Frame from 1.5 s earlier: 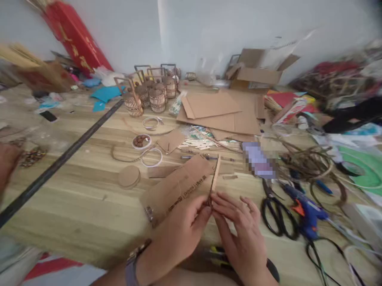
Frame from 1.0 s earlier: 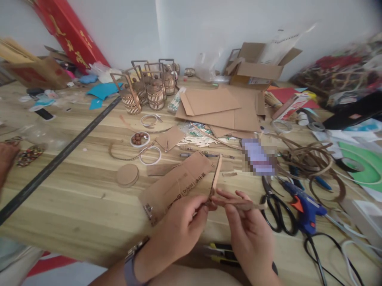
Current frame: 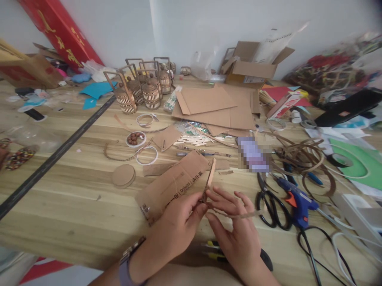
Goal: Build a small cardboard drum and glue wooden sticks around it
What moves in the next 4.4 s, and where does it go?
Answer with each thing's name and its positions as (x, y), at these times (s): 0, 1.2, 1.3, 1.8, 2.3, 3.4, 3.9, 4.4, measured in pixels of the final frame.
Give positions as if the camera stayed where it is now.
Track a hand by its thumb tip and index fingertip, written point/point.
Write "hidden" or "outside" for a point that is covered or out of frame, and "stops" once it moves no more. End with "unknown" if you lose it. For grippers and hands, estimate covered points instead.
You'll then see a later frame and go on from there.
corrugated cardboard strip: (209, 181) (208, 188) (207, 189) (207, 190) (206, 194) (209, 198) (209, 202) (205, 201)
thin brown paper strip: (236, 215) (245, 213) (249, 211) (253, 215) (260, 222) (258, 219) (254, 213) hidden
left hand: (208, 203)/(213, 202) (207, 204)/(212, 207) (208, 205)/(212, 209) (208, 203)/(213, 205) (210, 204)/(213, 202) (211, 208)/(215, 211) (208, 206)/(216, 215) (205, 204)/(208, 208)
right hand: (212, 209)/(210, 209) (211, 208)/(210, 206) (214, 207)/(210, 208) (213, 209)/(211, 208) (219, 207)/(215, 205) (223, 209)/(217, 210) (224, 207)/(219, 208) unknown

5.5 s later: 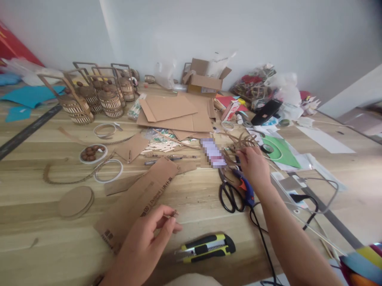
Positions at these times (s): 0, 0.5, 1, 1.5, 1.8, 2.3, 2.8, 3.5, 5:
black scissors: (229, 192) (225, 189) (230, 216) (212, 240) (212, 239) (217, 237) (224, 245) (221, 244) (221, 201)
corrugated cardboard strip: (174, 214) (169, 212) (179, 211) (182, 213) (182, 214) (184, 220) (181, 230) (176, 234) (186, 225)
left hand: (175, 216)/(177, 218) (170, 214)/(171, 218) (179, 213)/(178, 223) (185, 216)/(187, 223) (186, 217)/(189, 227) (183, 224)/(183, 231) (174, 231)/(178, 237) (178, 234)/(176, 243) (182, 226)/(181, 233)
right hand: (237, 152)/(236, 153) (223, 191)/(225, 192) (229, 222)/(224, 201) (205, 254)/(195, 235) (208, 252)/(196, 239) (212, 243)/(203, 238) (224, 258)/(218, 254) (216, 275)/(218, 255) (218, 212)/(212, 198)

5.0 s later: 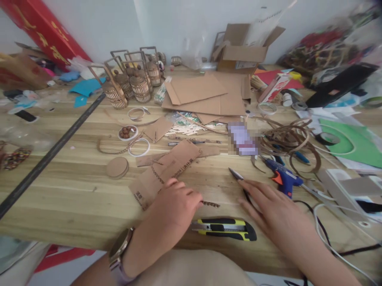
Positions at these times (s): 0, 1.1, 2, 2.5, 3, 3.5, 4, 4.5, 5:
yellow and black utility knife: (224, 228) (224, 228) (197, 203) (179, 159) stops
printed cardboard sheet: (164, 171) (194, 114) (193, 125) stops
corrugated cardboard strip: (204, 203) (257, 172) (247, 164) (217, 167) (194, 169) (176, 170) (181, 165) (188, 169) (188, 169)
curved corrugated cardboard strip: (115, 153) (115, 153) (115, 153) (115, 153) (95, 147) (159, 174) (182, 193) (186, 190) (186, 190)
left hand: (200, 202)/(199, 208) (180, 107)/(175, 92) (178, 203)/(186, 195) (147, 157)/(148, 154) (130, 149)/(135, 150) (163, 173)/(174, 168) (188, 202)/(190, 188) (149, 161)/(150, 159) (139, 149)/(141, 146)
right hand: (241, 198)/(236, 184) (262, 193)/(251, 194) (251, 182)/(241, 175) unknown

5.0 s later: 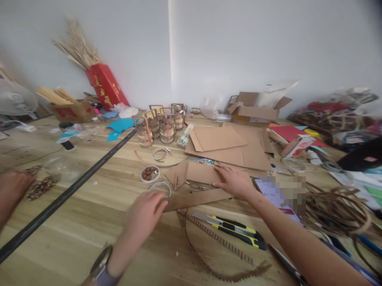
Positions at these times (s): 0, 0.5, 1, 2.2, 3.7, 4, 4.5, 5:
black scissors: (289, 269) (289, 269) (289, 269) (289, 269) outside outside outside outside
printed cardboard sheet: (212, 175) (212, 175) (212, 175) (219, 187) stops
narrow cardboard strip: hidden hidden hidden (283, 280) outside outside outside outside
right hand: (213, 182)/(213, 168) (219, 216)/(213, 208) (220, 180)/(219, 168) (276, 276)/(270, 274) outside outside unknown

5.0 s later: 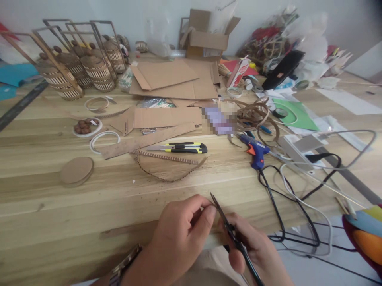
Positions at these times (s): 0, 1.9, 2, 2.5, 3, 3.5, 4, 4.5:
black scissors: (234, 237) (241, 169) (242, 170) (248, 179) stops
white tape roll: (104, 142) (104, 142) (104, 142) (107, 139) (75, 110) (183, 169) (185, 184) (190, 180)
narrow cardboard strip: (152, 224) (185, 199) (185, 199) (185, 199) (185, 199) (185, 199) hidden hidden
right hand: (224, 241)/(219, 236) (223, 173)/(223, 176) (216, 169)/(216, 171) (202, 166)/(202, 168) (202, 167)/(203, 170) (186, 195)/(183, 181) (204, 181)/(198, 196) (210, 170)/(208, 188)

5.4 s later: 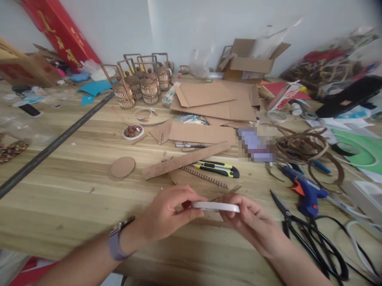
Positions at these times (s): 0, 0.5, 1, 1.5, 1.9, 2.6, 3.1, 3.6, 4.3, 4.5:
white tape roll: (215, 208) (209, 212) (210, 206) (211, 209) (211, 205) (213, 215) (203, 208) (196, 191) (203, 196) (204, 197)
left hand: (206, 213)/(208, 204) (204, 212)/(209, 204) (201, 207)/(207, 198) (198, 206)/(206, 208) (199, 206)/(202, 201) (200, 211)/(210, 202) (202, 214)/(205, 196) (196, 207)/(201, 195) (200, 212)/(206, 201) (199, 214)/(208, 205)
right hand: (240, 206)/(230, 220) (230, 212)/(221, 222) (233, 209)/(222, 213) (226, 207)/(218, 214) (224, 202)/(217, 209) (224, 199)/(215, 206) (219, 199)/(215, 199) (202, 203)/(197, 208) (199, 209)/(199, 212) (199, 211)/(201, 214)

